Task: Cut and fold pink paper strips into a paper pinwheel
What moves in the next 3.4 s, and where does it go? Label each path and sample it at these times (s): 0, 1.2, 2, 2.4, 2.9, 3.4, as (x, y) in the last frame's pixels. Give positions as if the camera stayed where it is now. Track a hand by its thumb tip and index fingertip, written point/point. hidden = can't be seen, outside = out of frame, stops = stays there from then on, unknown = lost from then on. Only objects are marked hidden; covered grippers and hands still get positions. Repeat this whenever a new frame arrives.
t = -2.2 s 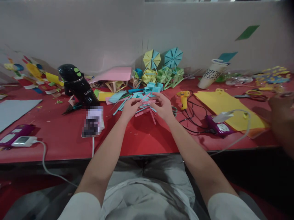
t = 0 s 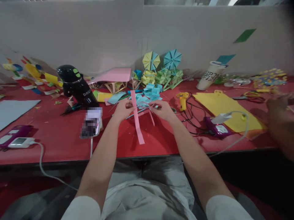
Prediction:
pink paper strip: (136, 118) (140, 135) stops
pink paper strip: (149, 111) (146, 111) (153, 113) (149, 118) (145, 115) (143, 114)
left hand: (138, 109)/(135, 107) (141, 106)/(143, 98) (144, 108)/(143, 107) (138, 100)/(137, 106) (142, 107)/(139, 103) (138, 102)/(137, 101)
right hand: (149, 108)/(147, 106) (145, 110)/(147, 108) (151, 108)/(145, 107) (148, 120)/(141, 108) (144, 117)/(142, 112) (145, 119)/(143, 112)

